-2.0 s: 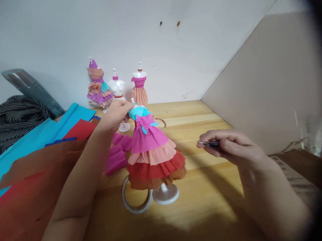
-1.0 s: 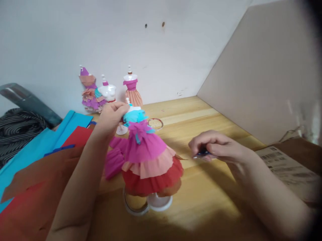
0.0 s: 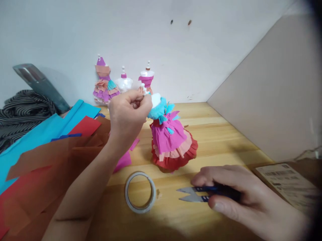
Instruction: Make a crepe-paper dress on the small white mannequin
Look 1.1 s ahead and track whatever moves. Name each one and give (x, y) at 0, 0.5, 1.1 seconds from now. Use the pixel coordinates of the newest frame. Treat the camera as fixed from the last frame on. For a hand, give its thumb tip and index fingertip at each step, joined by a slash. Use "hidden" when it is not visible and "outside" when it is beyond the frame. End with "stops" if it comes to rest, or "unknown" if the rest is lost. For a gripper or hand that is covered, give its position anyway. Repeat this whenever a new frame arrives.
mannequin in tiered crepe-paper dress with turquoise bodice: (168, 133) (177, 135) (188, 151)
blue-handled thread snips: (206, 193) (254, 127) (228, 126)
left hand: (147, 98)/(147, 111) (164, 107)/(164, 116) (192, 129)/(191, 129)
right hand: (208, 197)/(198, 186) (221, 130)/(230, 134) (194, 134)/(194, 133)

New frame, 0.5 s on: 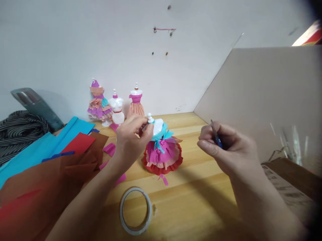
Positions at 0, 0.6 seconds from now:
mannequin in tiered crepe-paper dress with turquoise bodice: (162, 147) (170, 161)
blue-handled thread snips: (217, 137) (192, 139)
left hand: (149, 124)/(149, 131) (172, 141)/(171, 141)
right hand: (195, 141)/(203, 143) (170, 146)/(170, 145)

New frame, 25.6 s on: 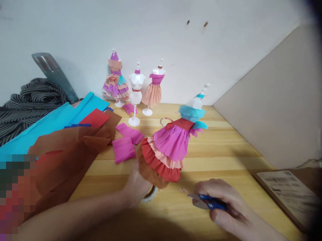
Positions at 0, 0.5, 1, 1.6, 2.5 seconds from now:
mannequin in tiered crepe-paper dress with turquoise bodice: hidden hidden (160, 144) (157, 136) (159, 139)
blue-handled thread snips: (207, 202) (245, 198) (228, 171) (224, 171) (199, 166)
right hand: (212, 215)/(197, 200) (269, 216)/(224, 208) (243, 174)/(210, 178) (228, 179)/(208, 167) (199, 168)/(195, 153)

